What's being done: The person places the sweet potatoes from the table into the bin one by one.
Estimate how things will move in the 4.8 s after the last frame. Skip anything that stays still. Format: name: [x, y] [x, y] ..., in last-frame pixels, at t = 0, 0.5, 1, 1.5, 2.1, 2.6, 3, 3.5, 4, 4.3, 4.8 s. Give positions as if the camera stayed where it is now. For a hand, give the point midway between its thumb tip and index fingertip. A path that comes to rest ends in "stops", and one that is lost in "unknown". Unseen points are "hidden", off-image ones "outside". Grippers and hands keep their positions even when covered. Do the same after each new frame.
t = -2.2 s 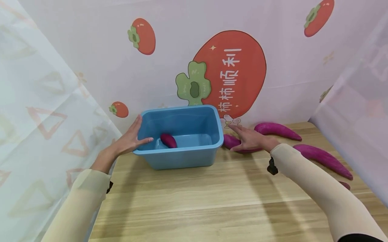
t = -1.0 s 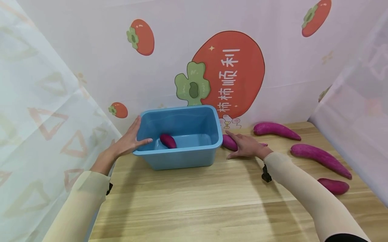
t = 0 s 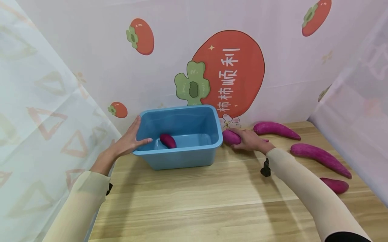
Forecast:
long purple sweet potato: [236, 138] [240, 137] [244, 134] [245, 130] [248, 120] [245, 114] [241, 109] [232, 105] [221, 106] [215, 106] [206, 105]
right hand: [230, 139] [235, 139] [239, 136] [242, 132] [244, 122] [241, 116] [235, 112] [227, 109] [217, 111] [211, 111] [203, 110]

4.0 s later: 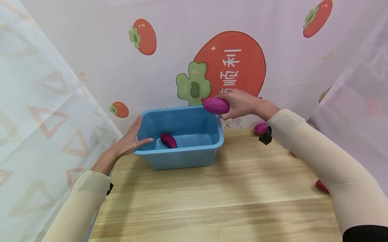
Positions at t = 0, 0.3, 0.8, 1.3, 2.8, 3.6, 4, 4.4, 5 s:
long purple sweet potato: [222, 106] [216, 106] [208, 105] [199, 105] [178, 111] [174, 113] [184, 143] stops
right hand: [218, 111] [212, 111] [204, 110] [196, 109] [175, 114] [168, 113] [168, 110] [172, 109] [177, 110]

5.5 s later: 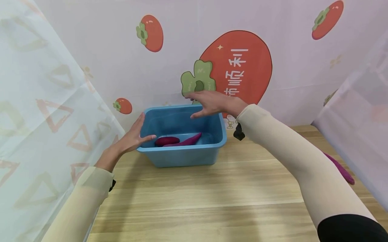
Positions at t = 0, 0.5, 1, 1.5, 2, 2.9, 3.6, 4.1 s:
right hand: [187, 107] [198, 109] [205, 111] [215, 112] [228, 110] [247, 118] [263, 125] [266, 129]

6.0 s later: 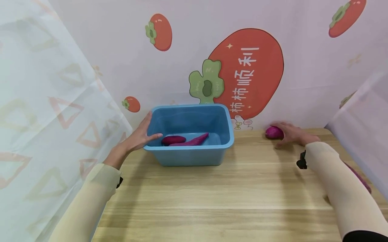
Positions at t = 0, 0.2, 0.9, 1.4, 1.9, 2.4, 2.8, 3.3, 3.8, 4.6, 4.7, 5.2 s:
long purple sweet potato: [279, 132] [279, 132] [276, 131] [276, 131] [278, 132] [277, 130] [278, 128] [278, 126] [277, 124] [274, 119] [273, 118] [270, 113]
right hand: [274, 136] [273, 136] [272, 134] [272, 134] [273, 136] [272, 135] [273, 133] [272, 131] [270, 130] [268, 125] [268, 124] [265, 120]

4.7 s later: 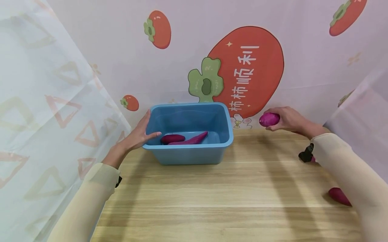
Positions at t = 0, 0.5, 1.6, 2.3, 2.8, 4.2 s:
long purple sweet potato: [275, 119] [272, 115] [262, 107] [247, 102] [237, 100] [208, 98]
right hand: [267, 123] [264, 119] [252, 111] [240, 107] [231, 106] [201, 104]

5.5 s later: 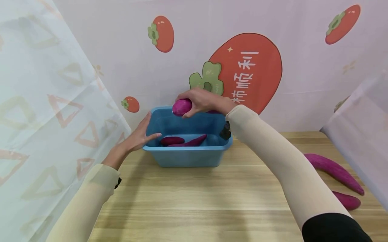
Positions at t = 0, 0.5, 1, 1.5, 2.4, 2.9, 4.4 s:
long purple sweet potato: [187, 106] [182, 110] [180, 112] [190, 131] [177, 137] stops
right hand: [179, 112] [174, 116] [171, 118] [172, 114] [180, 109] [187, 108] [205, 111]

